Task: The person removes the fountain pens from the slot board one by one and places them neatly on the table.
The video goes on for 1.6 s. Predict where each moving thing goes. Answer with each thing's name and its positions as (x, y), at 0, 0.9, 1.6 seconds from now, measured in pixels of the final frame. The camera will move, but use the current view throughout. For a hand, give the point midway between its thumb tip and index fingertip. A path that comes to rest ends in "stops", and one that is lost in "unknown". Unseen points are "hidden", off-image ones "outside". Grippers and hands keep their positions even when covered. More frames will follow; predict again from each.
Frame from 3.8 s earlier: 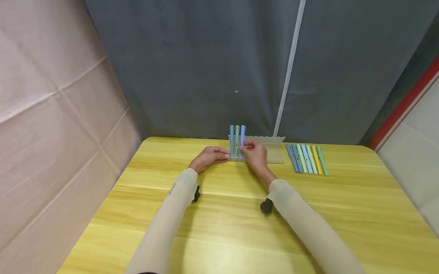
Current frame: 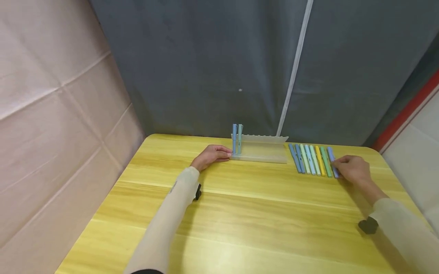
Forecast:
right hand: (337, 164) (337, 163) (336, 155)

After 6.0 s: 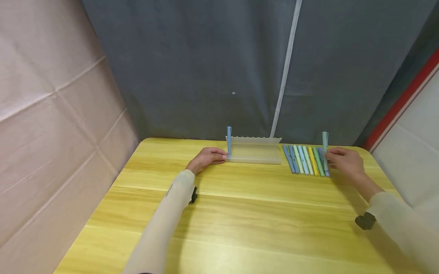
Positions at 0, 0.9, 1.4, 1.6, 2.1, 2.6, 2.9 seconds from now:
gray-green fountain pen: (325, 151) (330, 162) stops
right hand: (328, 153) (335, 164) (334, 165) (334, 166) (336, 166) (338, 162) (328, 155)

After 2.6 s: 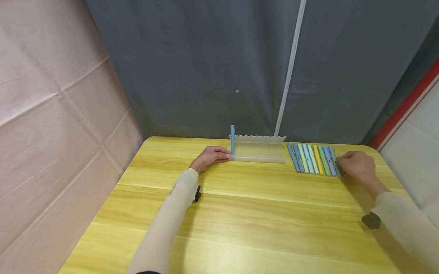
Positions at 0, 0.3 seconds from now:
right hand: (344, 161) (334, 154)

